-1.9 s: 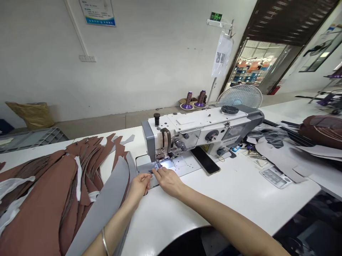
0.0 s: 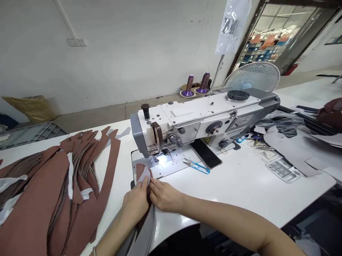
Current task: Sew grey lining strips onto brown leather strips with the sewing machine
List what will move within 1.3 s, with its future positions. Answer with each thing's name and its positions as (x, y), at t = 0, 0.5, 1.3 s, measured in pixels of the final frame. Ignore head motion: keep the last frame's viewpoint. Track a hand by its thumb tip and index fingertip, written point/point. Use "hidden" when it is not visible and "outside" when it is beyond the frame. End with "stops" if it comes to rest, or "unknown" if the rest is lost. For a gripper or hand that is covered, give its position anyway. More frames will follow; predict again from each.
bunch of grey lining and brown leather strips: (142, 224) (153, 212) (154, 200)
left hand: (142, 192)/(147, 176) (150, 178)/(151, 167) (147, 178)/(152, 167)
right hand: (151, 194)/(150, 191) (157, 183)/(156, 182) (186, 164)/(182, 155)

